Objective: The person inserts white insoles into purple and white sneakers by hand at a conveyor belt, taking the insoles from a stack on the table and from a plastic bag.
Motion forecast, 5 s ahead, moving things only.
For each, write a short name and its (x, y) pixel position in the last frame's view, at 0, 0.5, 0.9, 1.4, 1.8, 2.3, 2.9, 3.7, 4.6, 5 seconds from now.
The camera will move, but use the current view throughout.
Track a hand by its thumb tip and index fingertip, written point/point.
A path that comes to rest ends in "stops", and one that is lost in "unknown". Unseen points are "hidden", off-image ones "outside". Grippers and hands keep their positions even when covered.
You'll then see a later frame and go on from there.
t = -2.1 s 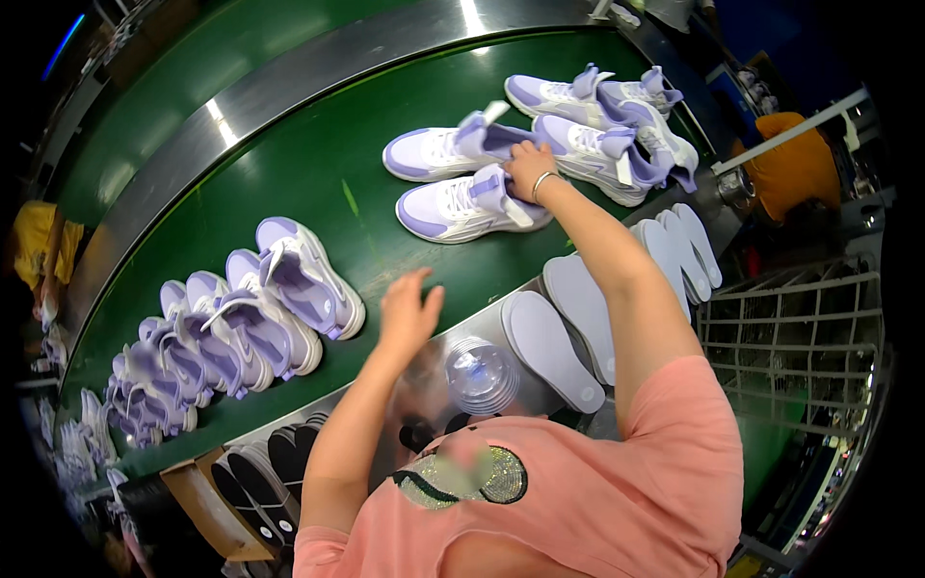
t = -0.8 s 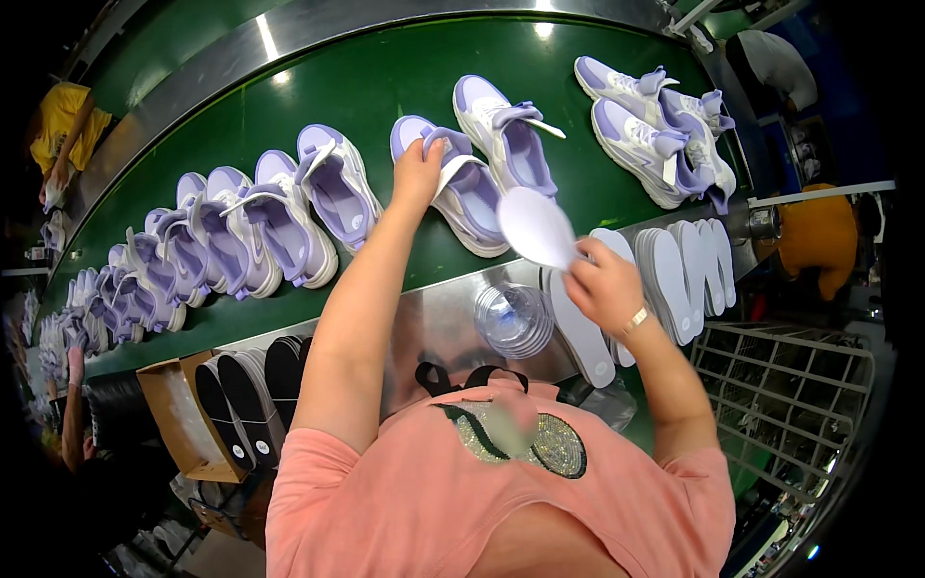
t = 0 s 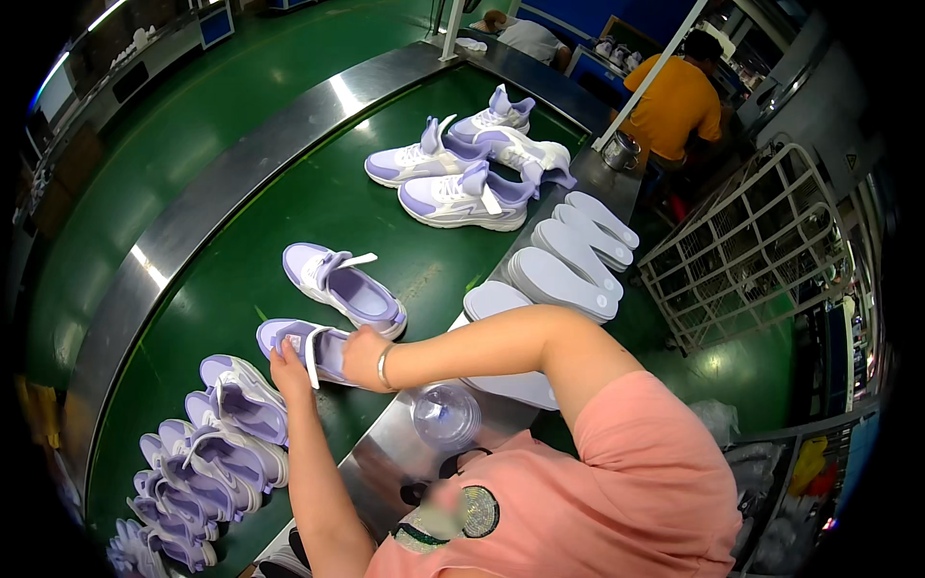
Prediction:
purple and white sneaker: (318, 351) (325, 350) (332, 349) (327, 354) (338, 355) (340, 355) (287, 364) stops
purple and white sneaker: (344, 289) (344, 289) (344, 289) (344, 289) (344, 289) (344, 289) (355, 292) (351, 303) stops
white insole: (499, 301) (499, 301) (499, 301) (499, 301) (499, 301) (499, 301) (499, 301) (507, 273) (379, 299) (377, 297)
left hand: (283, 340)/(285, 343) (294, 334)/(299, 334) (293, 333)/(299, 339) (285, 335)/(303, 335) (289, 328)/(303, 333) (289, 323)/(305, 328) (346, 284)/(312, 256) (328, 285)/(300, 271) (329, 290)/(322, 298) (331, 289)/(323, 296)
right hand: (366, 376)/(362, 363) (366, 364)/(365, 358) (378, 360)/(375, 356) (349, 364)/(330, 354) (323, 341)/(307, 335) (309, 330)/(306, 330) (523, 334)/(520, 313) (532, 297)/(537, 292) (419, 303)/(415, 297) (392, 307)/(390, 308)

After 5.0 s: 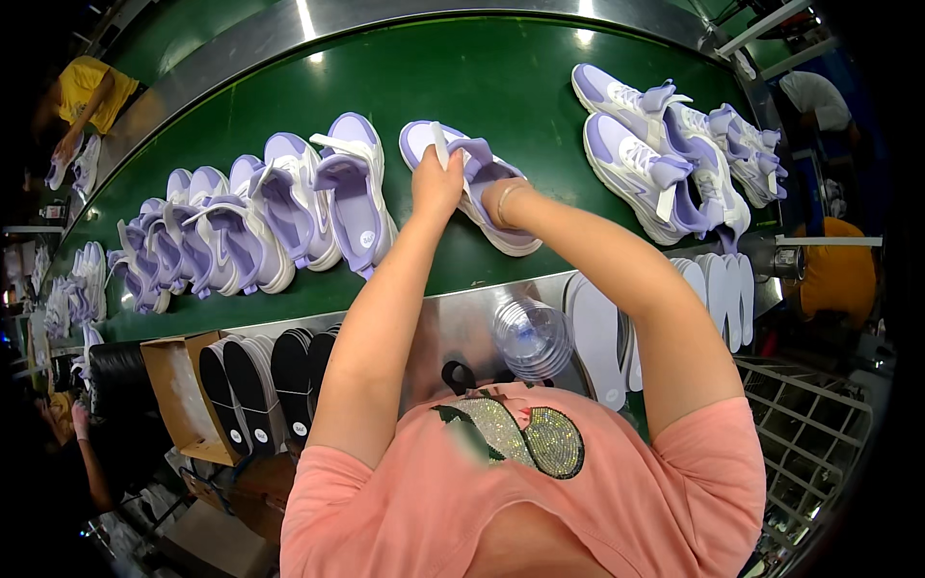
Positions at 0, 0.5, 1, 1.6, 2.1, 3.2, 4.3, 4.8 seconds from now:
purple and white sneaker: (470, 185) (467, 187) (459, 189) (428, 177) stops
purple and white sneaker: (640, 178) (640, 178) (640, 178) (600, 152) (520, 179) (524, 174) (540, 170) (540, 172)
purple and white sneaker: (627, 107) (627, 107) (627, 107) (628, 107) (592, 138) (595, 164) stops
purple and white sneaker: (714, 176) (714, 176) (714, 176) (714, 176) (714, 176) (662, 138) (659, 142) (668, 133)
purple and white sneaker: (699, 126) (699, 126) (699, 126) (699, 126) (699, 126) (699, 126) (700, 122) (712, 164)
white insole: (503, 197) (502, 193) (501, 188) (497, 175) (497, 175) (497, 175) hidden hidden
left hand: (460, 152)/(446, 152) (451, 153)/(438, 154) (427, 150)/(417, 137) (529, 206)/(528, 173) (549, 208)/(504, 180) (537, 173)/(494, 145) (538, 198)/(513, 159) (535, 201)/(509, 162)
right hand: (503, 214)/(499, 212) (501, 221)/(502, 216) (513, 229)/(500, 210) (662, 165)/(665, 157) (636, 178)/(632, 172) (671, 177)/(672, 161) (694, 149)/(702, 146) (695, 134)/(694, 138)

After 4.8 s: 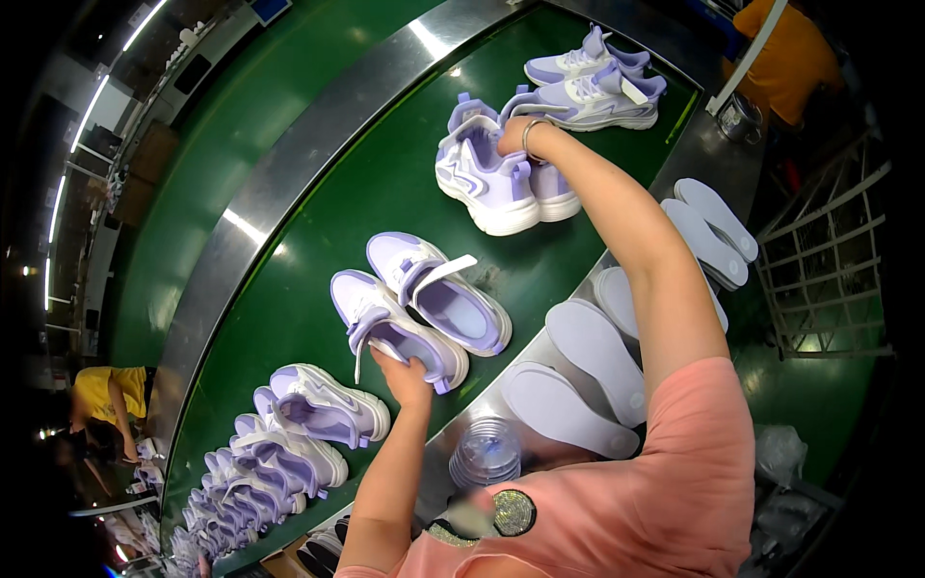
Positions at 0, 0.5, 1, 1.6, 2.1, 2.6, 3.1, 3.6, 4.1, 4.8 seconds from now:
purple and white sneaker: (399, 331) (400, 331) (386, 332) (372, 318) (668, 144) (679, 32) (517, 82) (522, 160) (523, 174) (523, 174)
purple and white sneaker: (439, 292) (439, 292) (431, 282) (438, 263) (713, 89) (737, 29) (581, 68) (560, 126) (551, 134) (536, 147)
purple and white sneaker: (484, 176) (499, 204) (497, 210) (497, 210) (497, 210) (484, 199) (463, 251) (425, 272) (430, 277) (438, 285)
purple and white sneaker: (542, 166) (535, 155) (460, 234) stops
white insole: (568, 410) (568, 410) (568, 410) (568, 410) (568, 410) (568, 410) (568, 410) (568, 410) (568, 410) (554, 361)
left hand: (411, 359)/(369, 345) (412, 364)/(386, 361) (406, 362)/(389, 364) (390, 395)/(380, 385) (396, 380)/(388, 366) (556, 242)/(533, 204) (516, 260)/(499, 246) (482, 274)/(464, 263) (490, 276)/(470, 257) (433, 273)/(394, 258)
right hand: (505, 151)/(515, 149) (527, 205)/(540, 193) (416, 372)/(420, 344) (430, 343)/(434, 323) (737, 170)/(737, 160) (719, 50)/(720, 46) (612, 104)/(595, 97) (569, 148)/(566, 140) (647, 284)/(642, 275) (567, 397)/(578, 373)

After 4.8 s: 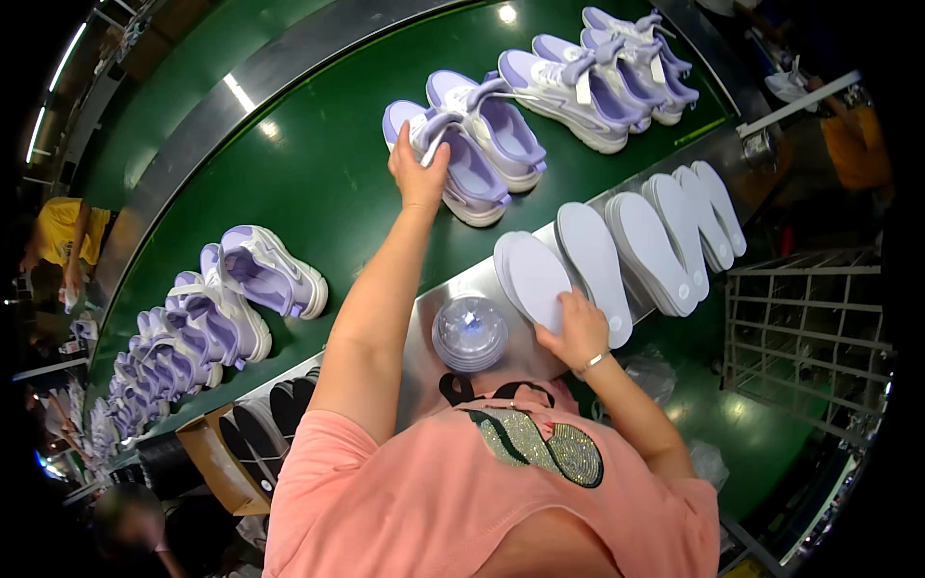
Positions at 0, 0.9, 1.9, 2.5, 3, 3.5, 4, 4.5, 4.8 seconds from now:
purple and white sneaker: (448, 165) (444, 186) (445, 188) (441, 188) (403, 193) (348, 210) stops
purple and white sneaker: (487, 130) (487, 130) (487, 130) (487, 130) (487, 130) (487, 130) (462, 151) (454, 171) (460, 176)
white insole: (541, 285) (476, 196) (460, 196) (436, 199) (412, 201) (364, 208) stops
white insole: (594, 267) (594, 267) (594, 267) (594, 267) (594, 267) (618, 240) (617, 220) (499, 214) (494, 185)
left hand: (452, 147)/(413, 123) (417, 146)/(412, 162) (410, 154)/(407, 162) (396, 144)/(423, 160) (351, 162)/(364, 166) (463, 122)/(430, 88) (438, 134)/(422, 107) (430, 144)/(421, 145) (431, 145)/(421, 146)
right hand: (546, 325)/(564, 304) (505, 221)/(512, 212) (476, 219)/(479, 211) (451, 160)/(426, 144) (468, 248)/(470, 240) (614, 255)/(629, 244) (626, 255)/(634, 252) (478, 194)/(485, 184) (528, 222)/(532, 196)

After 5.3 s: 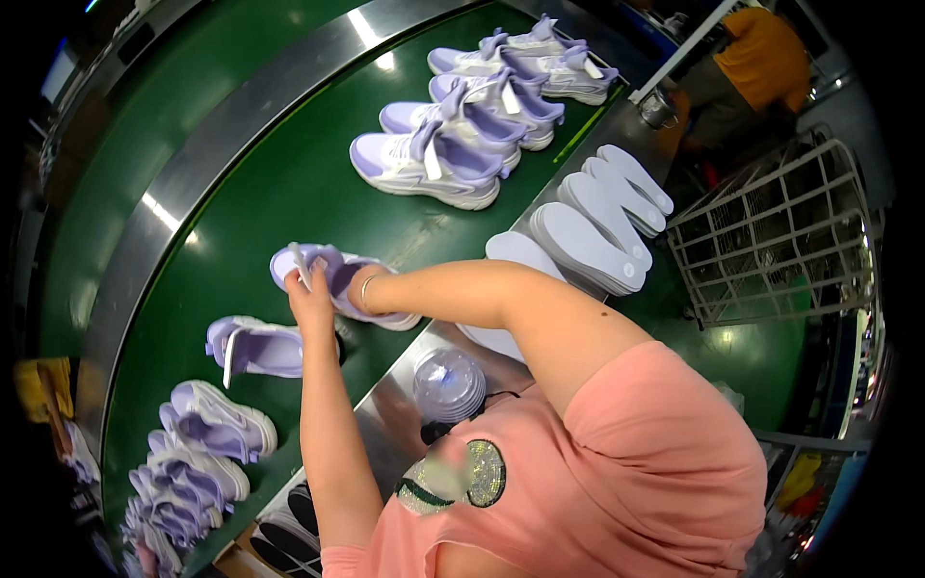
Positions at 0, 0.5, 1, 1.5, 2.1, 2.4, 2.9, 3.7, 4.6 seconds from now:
purple and white sneaker: (340, 282) (335, 293) (314, 310) (308, 315) stops
stack of white insoles: (494, 340) (494, 340) (494, 340) (494, 340) (523, 315) (540, 336) (442, 555) outside hidden
stack of white insoles: (523, 256) (523, 256) (535, 280) (536, 269) (543, 278) (588, 270) (424, 532) (388, 559) (388, 559)
left hand: (315, 266)/(303, 266) (308, 296)/(295, 269) (360, 323)/(327, 308) (406, 314)/(378, 301) (543, 327)/(527, 328) (564, 387)/(542, 367) (451, 559)/(448, 560) (486, 567)/(488, 567) outside
right hand: (326, 288)/(327, 281) (340, 314)/(334, 310) (560, 306)/(561, 281) (559, 314)/(577, 273) (561, 312)/(560, 288) (596, 325)/(587, 296) (447, 521)/(437, 518) (444, 576)/outside outside

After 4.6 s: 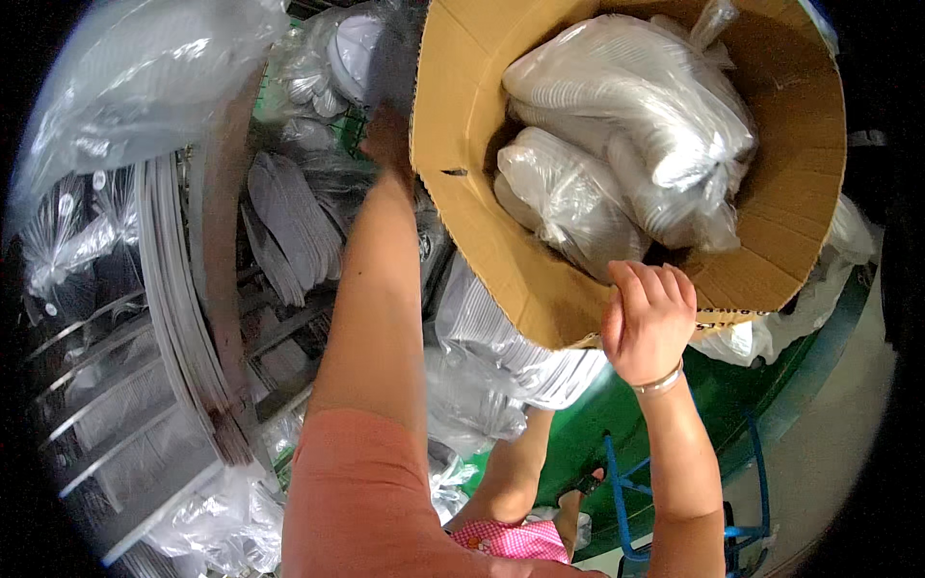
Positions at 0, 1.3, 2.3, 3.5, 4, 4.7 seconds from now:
plastic bag of white insoles: (361, 65) hidden hidden outside outside outside
left hand: (410, 118)/(394, 113) outside unknown
right hand: (615, 294)/(620, 267) outside unknown

